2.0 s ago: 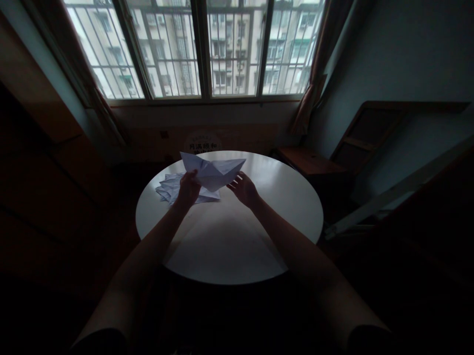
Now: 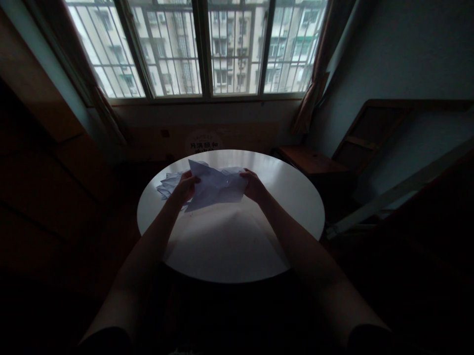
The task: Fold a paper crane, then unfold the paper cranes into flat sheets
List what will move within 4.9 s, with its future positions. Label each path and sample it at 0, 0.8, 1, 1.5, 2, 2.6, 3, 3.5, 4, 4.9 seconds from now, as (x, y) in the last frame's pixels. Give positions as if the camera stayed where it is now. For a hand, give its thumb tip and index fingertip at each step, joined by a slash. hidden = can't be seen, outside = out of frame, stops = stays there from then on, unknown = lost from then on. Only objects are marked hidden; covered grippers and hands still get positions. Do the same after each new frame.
creased white paper sheet: (216, 185) (220, 185) (223, 186) (223, 179) (187, 183) (189, 184) (191, 182) (189, 180) (177, 179) (176, 178)
stack of creased white paper sheets: (172, 186) (172, 186) (172, 186) (172, 186) (172, 186) (172, 186) (172, 186) (188, 185) (179, 184) (179, 182)
left hand: (201, 179)/(204, 168) (201, 172)/(201, 173) (206, 175)/(204, 175) (207, 177)/(205, 181) (167, 173)/(153, 161) (211, 190)/(203, 180) (207, 206)/(201, 182) (203, 189)/(198, 178) (191, 184)/(189, 180) (228, 203)/(226, 190)
right hand: (239, 174)/(242, 174) (243, 171)/(248, 174) (240, 171)/(246, 173) (241, 172)/(245, 174) (237, 181)/(236, 181) (233, 185)/(233, 185) (233, 184)/(233, 184) (232, 184)/(232, 185) (233, 184)/(233, 184) (241, 189)/(248, 181)

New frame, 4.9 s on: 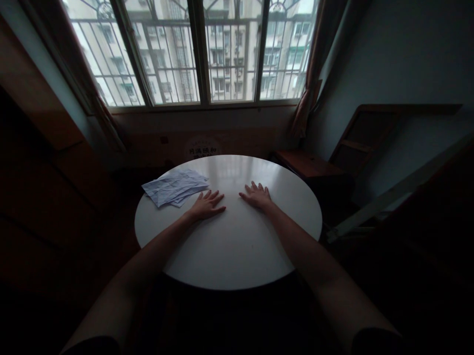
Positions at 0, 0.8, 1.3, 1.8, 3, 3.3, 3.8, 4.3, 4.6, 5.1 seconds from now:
creased white paper sheet: (175, 184) (175, 184) (175, 184) (175, 184) (207, 183) (235, 203) (239, 200) (238, 201) (238, 200) (234, 199)

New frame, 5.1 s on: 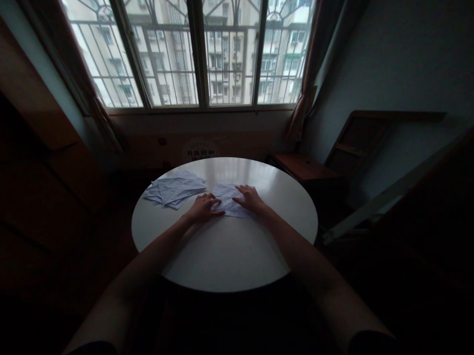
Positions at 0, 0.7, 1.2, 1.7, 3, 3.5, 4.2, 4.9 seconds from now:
left hand: (224, 213)/(222, 202) (225, 213)/(225, 201) (231, 217)/(232, 219) (231, 214)/(227, 217) (224, 210)/(223, 199) (210, 204)/(210, 201) (210, 204)/(209, 202) (215, 207)/(216, 201)

